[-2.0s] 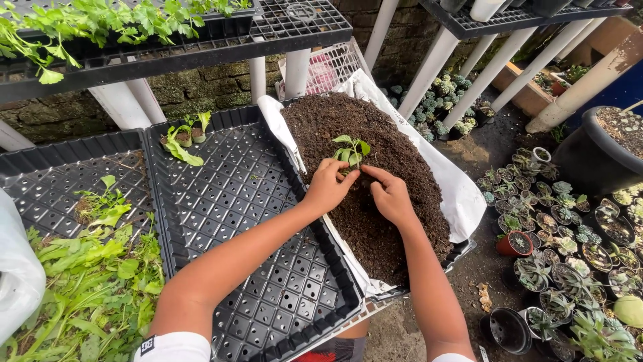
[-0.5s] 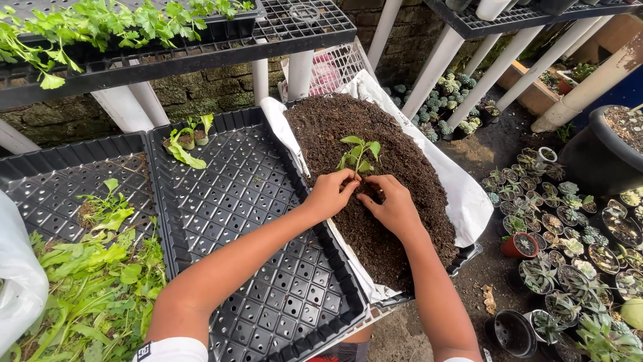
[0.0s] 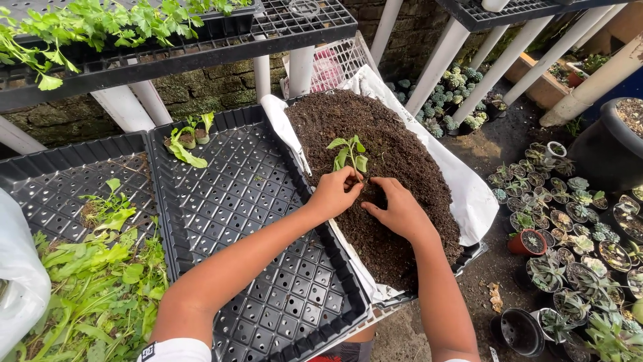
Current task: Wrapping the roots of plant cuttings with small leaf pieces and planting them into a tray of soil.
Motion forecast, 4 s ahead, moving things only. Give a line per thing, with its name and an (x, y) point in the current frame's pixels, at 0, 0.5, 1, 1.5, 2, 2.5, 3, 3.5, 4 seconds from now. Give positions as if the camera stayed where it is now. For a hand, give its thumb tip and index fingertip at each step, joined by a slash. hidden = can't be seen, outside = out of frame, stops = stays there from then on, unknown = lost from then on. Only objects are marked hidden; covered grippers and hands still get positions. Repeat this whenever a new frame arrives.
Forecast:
leafy green seedling with root ball: (351, 159) (358, 161) (357, 160) (357, 158) (384, 160) (373, 164) (375, 160) (371, 160) (379, 163)
left hand: (361, 184)/(359, 180) (362, 190)/(360, 177) (358, 183)/(359, 170) (351, 173)/(350, 167) (380, 179)/(375, 188) (370, 175)/(369, 181) (372, 186)/(371, 185) (371, 185)/(371, 181) (377, 186)/(371, 185)
right hand: (366, 204)/(372, 179) (383, 183)/(376, 170) (373, 186)/(375, 159) (357, 199)/(374, 157) (367, 190)/(393, 147) (368, 214)/(389, 165) (385, 176)/(396, 157) (380, 179)/(379, 158) (382, 175)/(394, 152)

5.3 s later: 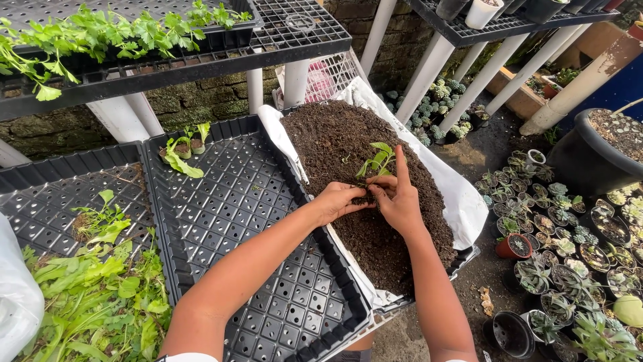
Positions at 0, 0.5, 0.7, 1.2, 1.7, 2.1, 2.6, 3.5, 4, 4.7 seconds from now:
leafy green seedling with root ball: (379, 167) (378, 168) (381, 167) (365, 166) (369, 171) (370, 171) (364, 168) (362, 173) (377, 177) (374, 173)
left hand: (372, 191)/(367, 192) (363, 184)/(369, 178) (367, 198)/(368, 183) (370, 185)/(372, 187) (367, 196)/(373, 187) (366, 197)/(359, 187) (369, 198)/(366, 183) (365, 192)/(361, 186) (371, 197)/(369, 185) (365, 192)/(369, 188)
right hand: (375, 187)/(401, 148) (374, 185)/(404, 145) (374, 185)/(398, 147) (378, 191)/(400, 148) (385, 206)/(386, 172) (381, 198)/(374, 169) (377, 198)/(381, 162) (362, 222)/(385, 171) (385, 196)/(414, 157) (387, 184)/(395, 172)

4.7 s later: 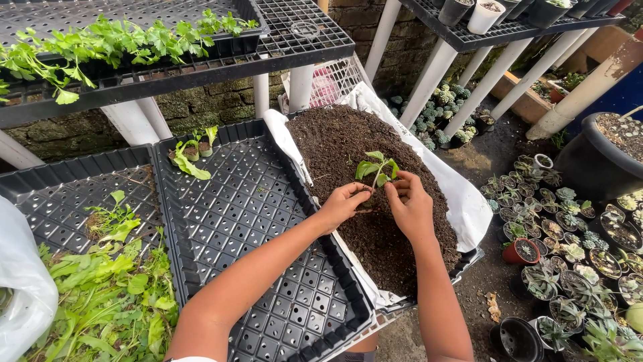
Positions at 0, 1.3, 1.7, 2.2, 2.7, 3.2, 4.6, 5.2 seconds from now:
right hand: (390, 185)/(398, 173) (381, 195)/(404, 157) (375, 200)/(397, 159) (373, 202)/(394, 160) (376, 207)/(372, 173) (381, 201)/(409, 158) (379, 206)/(413, 161) (380, 207)/(413, 161)

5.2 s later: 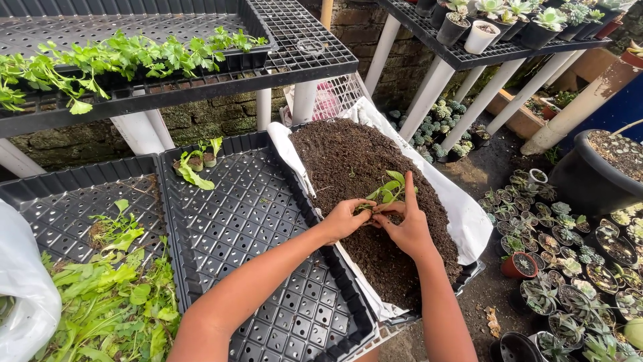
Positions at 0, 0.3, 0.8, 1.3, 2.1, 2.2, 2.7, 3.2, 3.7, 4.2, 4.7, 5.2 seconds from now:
leafy green seedling with root ball: (387, 193) (387, 194) (390, 191) (388, 191) (396, 183) (402, 183) (414, 191) (415, 198) (394, 185) (403, 194) (400, 197) (376, 178)
left hand: (371, 211)/(378, 203) (372, 211)/(376, 203) (373, 215)/(378, 204) (373, 214)/(379, 202) (373, 202)/(376, 197) (377, 204)/(375, 199) (379, 194)/(380, 192) (395, 193)/(383, 194) (388, 194)/(383, 194) (390, 198)/(373, 195) (366, 185)/(368, 184) (272, 247)/(274, 246)
right hand: (379, 218)/(412, 173) (380, 216)/(414, 172) (377, 221)/(410, 171) (376, 217)/(410, 172) (379, 209)/(415, 168) (379, 207)/(415, 167) (388, 203)/(431, 169) (392, 202)/(428, 171) (379, 217)/(416, 172) (381, 212)/(422, 173) (377, 211)/(417, 173) (351, 186)/(381, 148)

